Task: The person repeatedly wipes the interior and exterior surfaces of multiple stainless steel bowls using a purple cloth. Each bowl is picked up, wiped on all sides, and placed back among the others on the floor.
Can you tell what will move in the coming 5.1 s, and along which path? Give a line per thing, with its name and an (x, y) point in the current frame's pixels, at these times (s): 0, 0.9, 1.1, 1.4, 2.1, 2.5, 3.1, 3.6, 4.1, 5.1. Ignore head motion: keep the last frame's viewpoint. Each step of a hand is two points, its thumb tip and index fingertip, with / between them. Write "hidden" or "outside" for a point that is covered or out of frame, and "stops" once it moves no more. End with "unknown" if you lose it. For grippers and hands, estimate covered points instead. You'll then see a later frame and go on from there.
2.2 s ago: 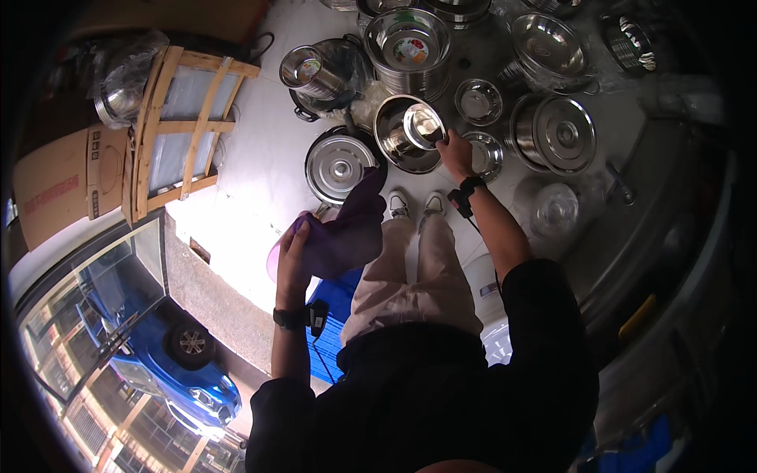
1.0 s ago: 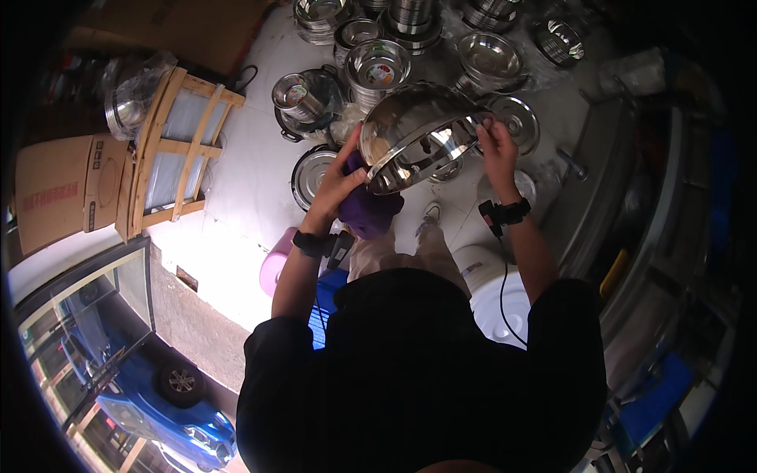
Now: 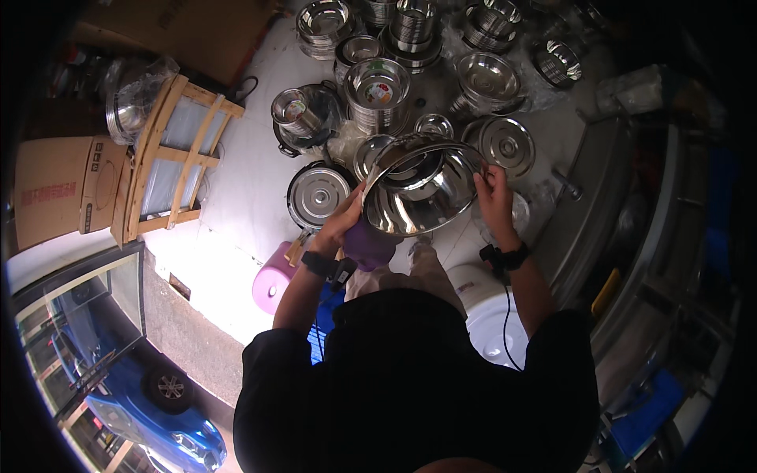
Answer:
purple cloth: (368, 245) (357, 243) (363, 239) (357, 253) (347, 252) (378, 201) (380, 224) (379, 216) (357, 228) (335, 208)
stainless steel bowl: (420, 177) (421, 194) (424, 197) (421, 221) (407, 242) (417, 234) (426, 252) (426, 257) (392, 252) (391, 170)
stainless steel bowl: (423, 188) (426, 199) (429, 199) (427, 223) (425, 243) (443, 232) (460, 251) (460, 258) (445, 251) (458, 193)
left hand: (358, 193)/(371, 184) (373, 200)/(379, 189) (384, 206)/(376, 166) (388, 220)/(385, 179) (402, 202)/(378, 230) (417, 176)/(414, 155) (450, 217)/(441, 192) (441, 217)/(429, 198) (400, 224)/(416, 193) (362, 218)/(343, 191)
right hand: (477, 177)/(484, 167) (469, 178)/(474, 165) (468, 179)/(470, 166) (460, 205)/(461, 191) (442, 223)/(438, 197) (443, 221)/(436, 195) (485, 202)/(475, 169) (452, 242)/(440, 204) (458, 233)/(450, 189) (462, 165)/(462, 177)

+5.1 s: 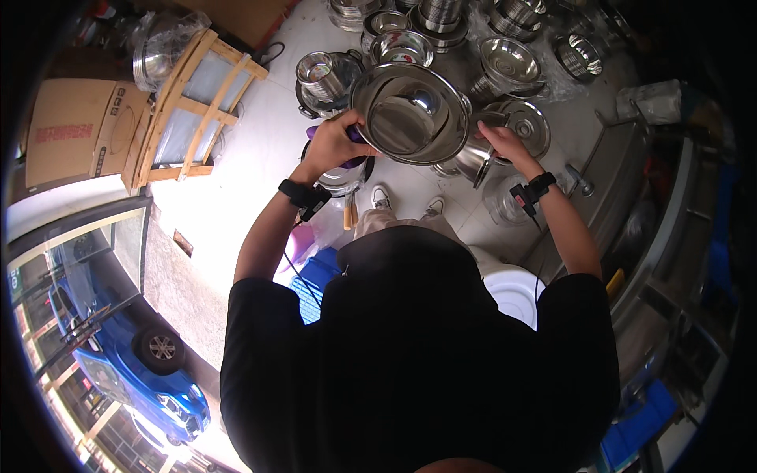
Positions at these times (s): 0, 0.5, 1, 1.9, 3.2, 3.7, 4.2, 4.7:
purple cloth: (352, 142) (343, 147) (371, 167) (408, 150) (433, 138) (464, 116) (424, 104) (425, 101)
stainless steel bowl: (410, 114) (399, 123) (443, 97) (521, 106) (530, 126) stops
stainless steel bowl: (473, 154) (432, 180) (427, 161) (455, 148) (430, 84) (463, 48) (413, 8) (372, 14)
left hand: (378, 154)/(363, 127) (369, 159)/(357, 130) (407, 167)/(391, 151) (437, 140)/(425, 141) (411, 102)/(422, 116) (444, 79)/(454, 89) (391, 53)/(414, 59) (361, 64)/(375, 82)
right hand: (479, 126)/(478, 140) (435, 141)/(438, 151) (458, 139)/(453, 146) (523, 139)/(515, 142) (510, 150)/(507, 156) (489, 126)/(482, 113) (455, 121)/(449, 134) (476, 78)/(456, 78)

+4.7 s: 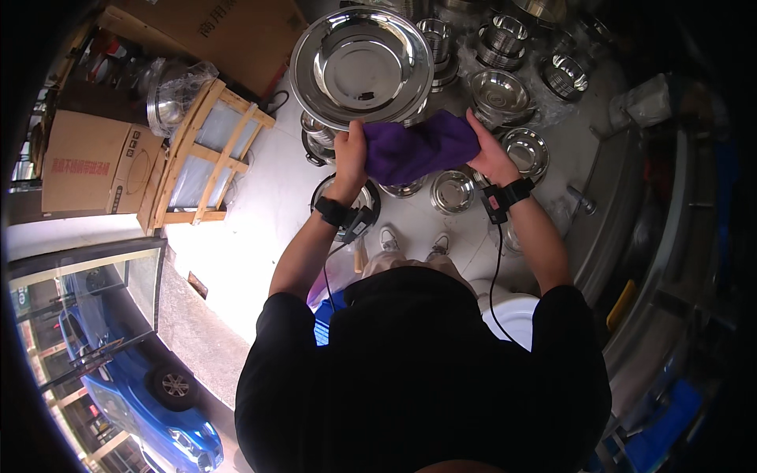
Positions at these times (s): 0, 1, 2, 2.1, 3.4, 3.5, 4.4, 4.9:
purple cloth: (418, 145) (486, 114) (472, 143) (471, 140) (430, 177) (428, 174) (457, 159) (447, 157)
stainless steel bowl: (362, 69) (454, 113) (446, 115) (447, 113) (446, 122) (446, 125) (457, 127) (451, 119)
left hand: (357, 117)/(370, 132) (419, 145)/(409, 116) (398, 140)/(389, 100) (398, 136)/(389, 97) (399, 153)/(393, 109) (399, 152)/(394, 108) (402, 140)/(401, 99) (402, 138)/(398, 96)
right hand: (462, 118)/(444, 121) (451, 126)/(447, 102) (463, 144)/(446, 126) (461, 145)/(446, 126) (440, 168)/(444, 139) (445, 167)/(448, 144) (460, 125)/(462, 117) (475, 117)/(480, 110)

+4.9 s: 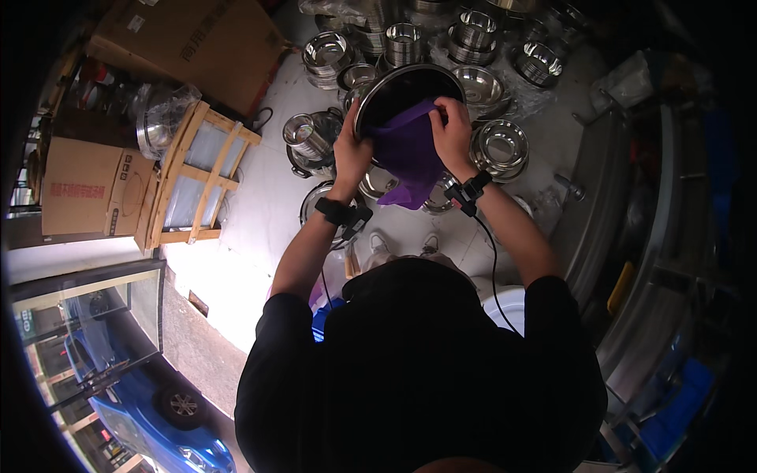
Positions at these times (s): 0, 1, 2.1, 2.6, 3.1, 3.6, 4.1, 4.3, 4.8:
purple cloth: (408, 151) (441, 141) (425, 173) (411, 156) (444, 142) (403, 132) (439, 169) (438, 183) (453, 156)
stainless steel bowl: (409, 115) (401, 124) (388, 138) (403, 144) (394, 122) (396, 127) (400, 126) (402, 122) (402, 113)
left hand: (364, 139)/(355, 100) (365, 144)/(365, 117) (391, 188)/(385, 178) (384, 143)/(394, 153) (348, 129)/(375, 118) (373, 132)/(392, 130) (359, 132)/(382, 125) (354, 131)/(379, 122) (342, 128)/(373, 116)
right hand: (431, 109)/(435, 102) (429, 156)/(416, 138) (427, 166)/(410, 162) (418, 144)/(411, 110) (442, 120)/(438, 115) (391, 158)/(389, 127) (456, 103)/(440, 105) (467, 107)/(442, 106) (465, 109)/(446, 107)

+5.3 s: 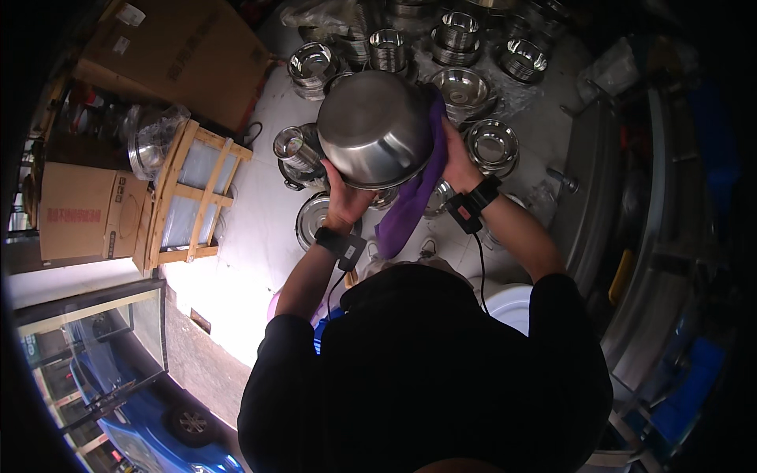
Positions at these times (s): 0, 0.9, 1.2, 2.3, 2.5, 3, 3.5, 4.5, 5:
purple cloth: (421, 183) (435, 178) (419, 206) hidden hidden (323, 234) (328, 219) (335, 219) (326, 221)
stainless steel bowl: (374, 130) (375, 141) (378, 144) (399, 173) (382, 182) (422, 188) (435, 200) stops
left hand: (321, 159)/(362, 144) (307, 159)/(356, 146) (309, 157)/(346, 143) (332, 176)/(357, 167) (315, 177)/(339, 174) (300, 205)/(307, 215) (286, 219)/(290, 223) (288, 232)/(290, 235) (281, 239)/(283, 245)
right hand: (440, 112)/(419, 113) (433, 176)/(414, 162) (431, 185)/(414, 171) (458, 157)/(444, 159) (443, 163)/(428, 164) (430, 177)/(429, 180) (439, 211)/(438, 208) (402, 193)/(405, 195) (398, 183)/(403, 180)

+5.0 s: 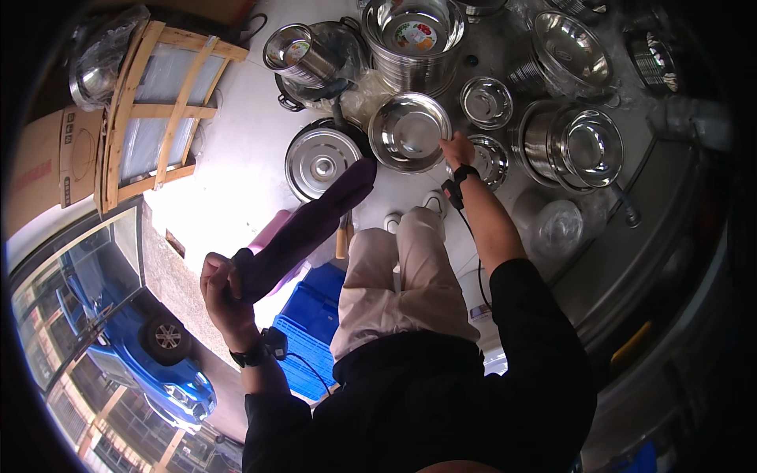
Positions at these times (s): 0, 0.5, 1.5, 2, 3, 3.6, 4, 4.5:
purple cloth: (307, 227) (218, 470) (427, 239) (482, 248) (536, 182) (502, 235) (543, 227) (538, 256)
stainless steel bowl: (410, 132) (410, 165) (452, 290) (520, 271) (574, 321) (570, 343) (628, 298) (606, 354)
left hand: (220, 264)/(226, 274) outside/(170, 458) (362, 255)/(369, 213) (406, 275)/(388, 189) (406, 288)/(314, 179) (421, 302)/(339, 186) (448, 284)/(362, 160) (470, 312)/(400, 153)
right hand: (443, 141)/(451, 138) (456, 170)/(470, 144) (539, 233)/(574, 201) (494, 186)/(497, 166) (451, 239)/(463, 194) (460, 260)/(444, 228) (526, 246)/(516, 220) (538, 256)/(529, 235)

